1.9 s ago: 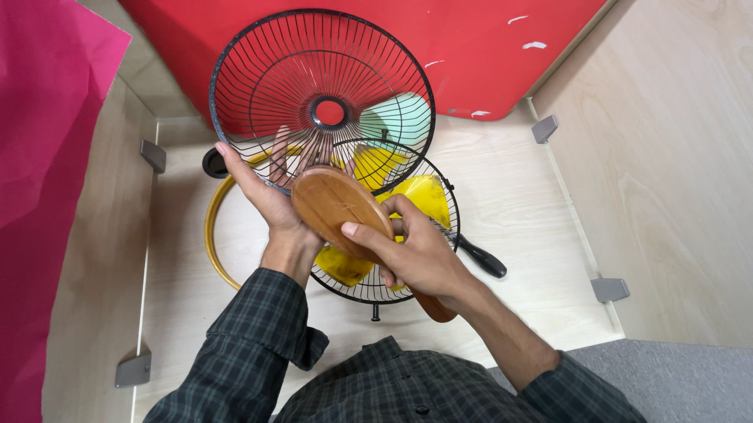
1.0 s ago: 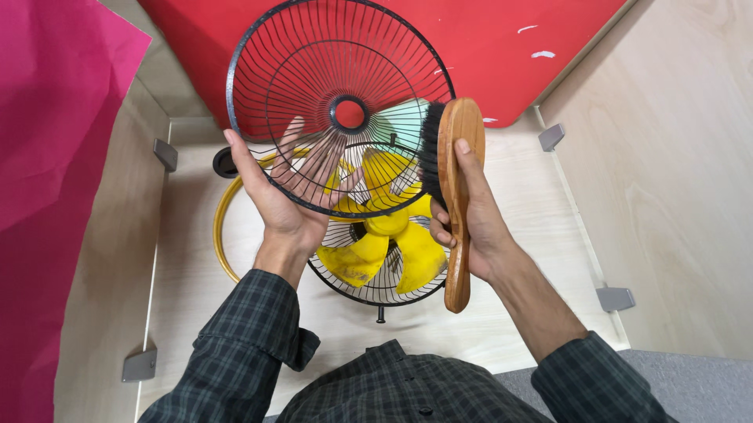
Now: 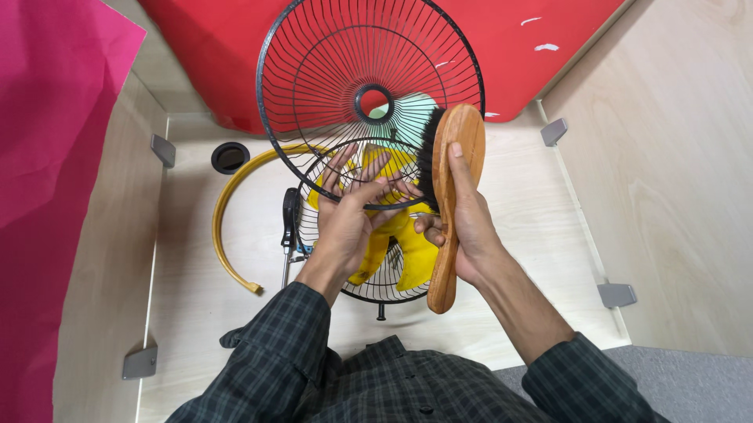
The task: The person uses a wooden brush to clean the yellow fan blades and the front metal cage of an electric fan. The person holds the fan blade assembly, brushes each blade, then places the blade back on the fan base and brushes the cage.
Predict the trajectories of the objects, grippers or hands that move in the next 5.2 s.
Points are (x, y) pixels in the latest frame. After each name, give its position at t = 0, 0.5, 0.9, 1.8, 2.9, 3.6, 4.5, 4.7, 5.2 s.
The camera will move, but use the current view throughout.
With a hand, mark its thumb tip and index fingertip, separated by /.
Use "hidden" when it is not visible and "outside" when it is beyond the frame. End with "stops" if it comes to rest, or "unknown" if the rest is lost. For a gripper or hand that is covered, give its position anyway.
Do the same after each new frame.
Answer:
black wire front fan cage: (371, 100) (331, 80) (338, 82) (355, 95) (400, 117) (378, 113) (383, 113) (380, 113) (371, 108)
wooden brush with black bristles: (453, 186) (399, 210) (467, 178) (459, 184) (390, 180) (427, 173) (429, 206) (463, 170) (437, 188)
left hand: (379, 181)/(355, 149) (340, 145)/(321, 132) (344, 164)/(323, 129) (315, 144)/(332, 138) (303, 138)/(355, 142) (282, 135)/(338, 136) (288, 136)/(344, 138) (288, 135)/(344, 136) (276, 130)/(336, 130)
right hand: (459, 146)/(411, 181) (376, 206)/(379, 215) (442, 158)/(439, 186) (435, 167)/(473, 165) (359, 205)/(395, 151) (406, 205)/(440, 143) (420, 246)/(431, 184) (447, 206)/(473, 151) (422, 224)/(443, 167)

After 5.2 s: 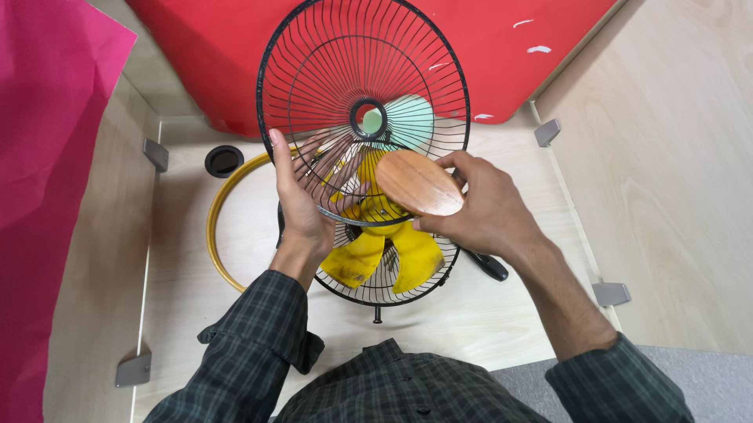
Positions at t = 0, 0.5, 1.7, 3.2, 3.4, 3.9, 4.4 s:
black wire front fan cage: (365, 113) (382, 118) (351, 118) (331, 111) (336, 117) (356, 124) (395, 143)
wooden brush with black bristles: (432, 192) (373, 200) (421, 202) (408, 208) (450, 180) (394, 206) (391, 149)
left hand: (270, 137)/(331, 135) (287, 143)/(348, 142) (258, 139)/(317, 140) (245, 146)/(303, 142) (247, 149)/(308, 146) (266, 147)/(326, 145) (312, 157)/(363, 161)
right hand: (418, 228)/(438, 171) (352, 214)/(371, 171) (406, 239)/(418, 176) (395, 232)/(423, 177) (431, 193)/(470, 154) (383, 243)/(398, 181) (381, 169)/(408, 125)

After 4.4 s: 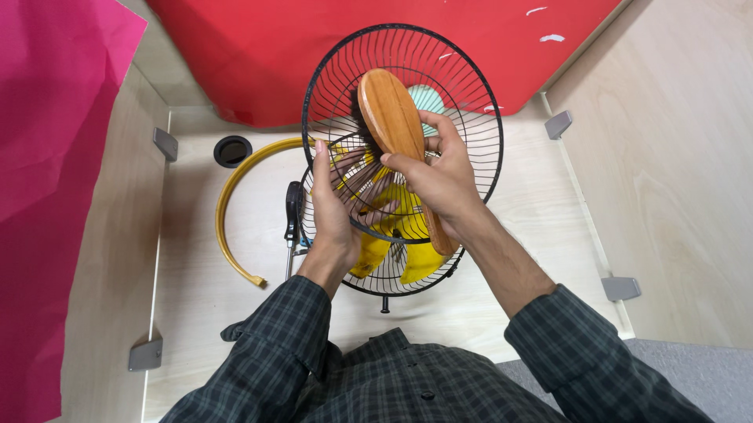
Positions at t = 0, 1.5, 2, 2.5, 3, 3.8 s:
black wire front fan cage: (402, 133) (389, 123) (383, 117) (370, 115) (408, 120) (375, 113)
wooden brush with black bristles: (399, 139) (375, 192) (413, 198) (425, 197) (379, 189) (427, 182)
left hand: (318, 146)/(370, 151) (277, 153)/(349, 147) (266, 141)/(343, 139) (255, 141)/(331, 137) (291, 144)/(358, 144) (260, 139)/(340, 136)
right hand: (388, 159)/(416, 115) (353, 220)/(379, 169) (406, 230)/(414, 179) (405, 231)/(425, 172) (363, 185)/(379, 165) (402, 215)/(430, 156)

